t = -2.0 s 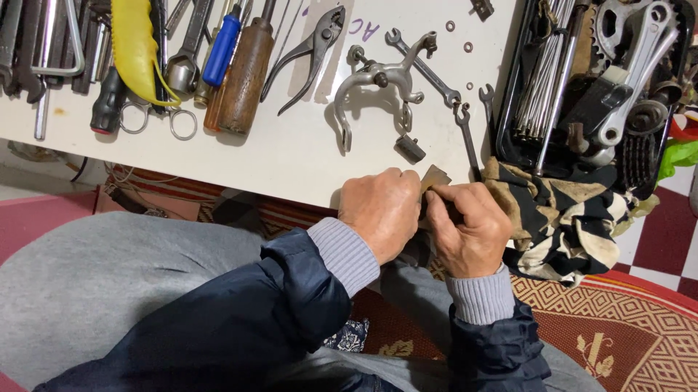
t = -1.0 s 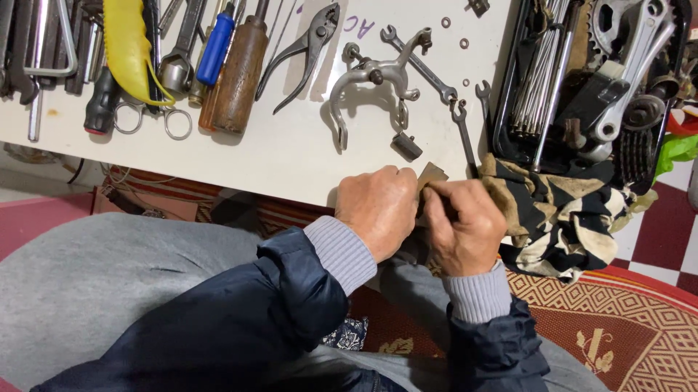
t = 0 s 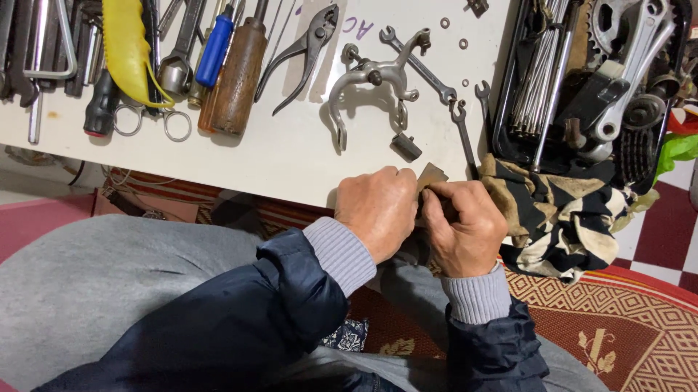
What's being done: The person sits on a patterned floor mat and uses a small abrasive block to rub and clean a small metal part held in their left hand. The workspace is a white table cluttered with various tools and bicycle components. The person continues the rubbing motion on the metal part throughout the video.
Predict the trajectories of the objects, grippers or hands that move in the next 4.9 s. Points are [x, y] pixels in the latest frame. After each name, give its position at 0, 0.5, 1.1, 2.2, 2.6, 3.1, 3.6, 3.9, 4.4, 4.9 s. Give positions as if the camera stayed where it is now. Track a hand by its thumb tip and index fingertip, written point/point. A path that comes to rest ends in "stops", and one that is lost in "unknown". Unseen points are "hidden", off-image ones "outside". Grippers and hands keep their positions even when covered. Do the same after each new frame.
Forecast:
small dark metal part: [441, 200] [445, 194] [443, 200] [441, 207] [444, 205] [434, 221] [441, 204] [439, 208] [430, 198] [434, 195]
right hand: [428, 188]/[431, 185] [436, 179]/[436, 179] [432, 188]/[432, 186] [431, 197]/[431, 194] [433, 192]/[433, 190] [423, 209]/[422, 207] [433, 193]/[432, 190] [432, 198]/[429, 195] [428, 199]/[434, 193] [433, 193]/[433, 184]

